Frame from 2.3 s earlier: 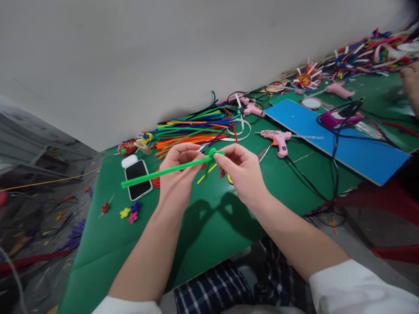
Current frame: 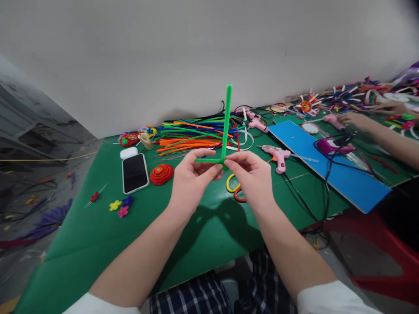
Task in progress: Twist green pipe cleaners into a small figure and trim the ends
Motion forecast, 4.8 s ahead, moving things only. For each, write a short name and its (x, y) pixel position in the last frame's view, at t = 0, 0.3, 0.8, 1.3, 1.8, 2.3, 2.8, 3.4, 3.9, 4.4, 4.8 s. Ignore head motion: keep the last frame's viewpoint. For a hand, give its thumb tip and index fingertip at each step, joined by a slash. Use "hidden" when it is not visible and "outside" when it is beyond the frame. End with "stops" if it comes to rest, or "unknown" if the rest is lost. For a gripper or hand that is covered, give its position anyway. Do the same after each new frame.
left hand: (224, 167)/(214, 153) (221, 164)/(209, 146) (225, 169)/(218, 155) (225, 168)/(217, 150) (226, 168)/(220, 166) (224, 166)/(214, 166) (226, 167)/(220, 166) (226, 167)/(221, 168) (221, 163)/(213, 167) (222, 164)/(217, 167) (224, 167)/(218, 167)
right hand: (227, 161)/(227, 159) (227, 164)/(226, 164) (226, 164)/(224, 162) (229, 161)/(228, 160) (227, 165)/(226, 162) (226, 161)/(225, 164) (228, 161)/(228, 169) (228, 168)/(223, 169) (225, 167)/(225, 168) (227, 164)/(226, 166) (233, 159)/(233, 172)

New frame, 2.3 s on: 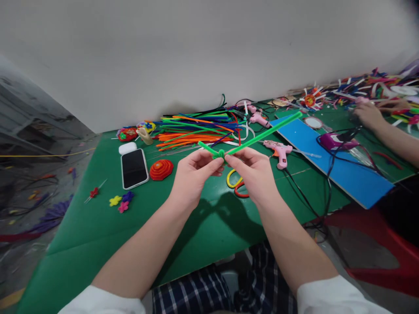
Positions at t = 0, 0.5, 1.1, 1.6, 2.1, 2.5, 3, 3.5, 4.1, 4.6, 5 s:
green pipe cleaner figure: (222, 154) (225, 156) (225, 157) (221, 154) (221, 155) (224, 158) (226, 160) (221, 158) (224, 160) stops
left hand: (224, 161)/(214, 161) (226, 162)/(221, 161) (226, 162)/(221, 163) (221, 158)/(213, 162) (222, 159)/(217, 162) (224, 162)/(218, 162) (224, 165)/(218, 160) (223, 162)/(217, 159) (225, 163)/(218, 161) (227, 169)/(230, 164) (225, 167)/(227, 163)
right hand: (226, 156)/(226, 159) (229, 155)/(228, 164) (228, 163)/(224, 164) (226, 162)/(225, 163) (227, 159)/(226, 160) (233, 154)/(233, 167) (235, 159)/(227, 151) (236, 163)/(225, 164) (238, 162)/(229, 163) (232, 154)/(231, 149) (236, 163)/(221, 156)

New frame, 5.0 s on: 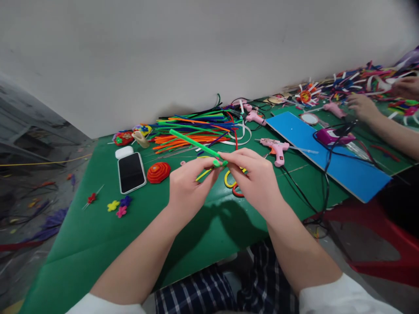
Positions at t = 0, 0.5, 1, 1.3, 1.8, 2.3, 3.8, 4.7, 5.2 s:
left hand: (219, 168)/(222, 164) (221, 170)/(220, 166) (221, 168)/(215, 162) (223, 167)/(217, 157) (220, 166)/(214, 162) (222, 165)/(215, 167) (219, 163)/(213, 165) (214, 160)/(212, 161) (215, 165)/(212, 157)
right hand: (230, 163)/(215, 157) (231, 164)/(216, 158) (228, 165)/(221, 156) (227, 165)/(222, 161) (226, 163)/(223, 161) (226, 162)/(220, 158) (224, 165)/(221, 166) (221, 165)/(215, 164) (220, 163)/(216, 162)

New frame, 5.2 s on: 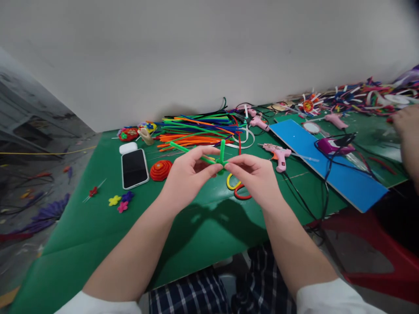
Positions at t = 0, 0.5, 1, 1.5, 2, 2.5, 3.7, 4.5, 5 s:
green pipe cleaner figure: (221, 162) (220, 168) (221, 166) (221, 165) (226, 157) (226, 155) (220, 156) (223, 167) (204, 182)
left hand: (223, 166)/(220, 158) (216, 172)/(212, 156) (218, 173)/(220, 168) (216, 171)/(217, 167) (221, 169)/(224, 164) (220, 167)/(222, 159) (222, 162)/(220, 162) (225, 172)/(224, 177) (201, 184)/(202, 177)
right hand: (228, 164)/(224, 162) (221, 173)/(225, 175) (222, 172)/(225, 173) (223, 170)/(225, 173) (229, 160)/(229, 163) (228, 159)/(228, 162) (229, 167)/(224, 164) (229, 169)/(227, 172) (230, 171)/(227, 168)

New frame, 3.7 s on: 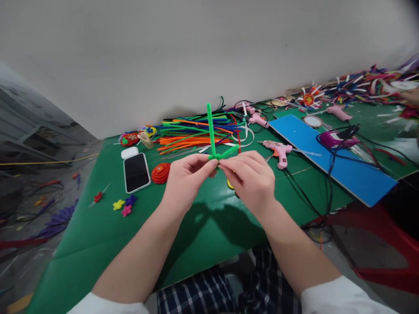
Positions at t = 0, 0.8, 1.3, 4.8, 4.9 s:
green pipe cleaner figure: (216, 157) (220, 168) (202, 182) (192, 193) (195, 196)
left hand: (218, 163)/(217, 162) (222, 173)/(222, 177) (199, 185)/(201, 178) (193, 199)/(189, 194) (195, 202)/(192, 195)
right hand: (226, 167)/(220, 164) (226, 169)/(224, 172) (228, 171)/(225, 168) unknown

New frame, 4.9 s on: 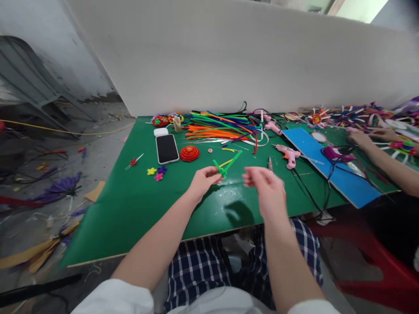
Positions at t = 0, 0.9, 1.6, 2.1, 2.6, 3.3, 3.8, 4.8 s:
left hand: (223, 176)/(220, 172) (223, 182)/(225, 178) (226, 179)/(226, 178) (222, 176)/(223, 176) stops

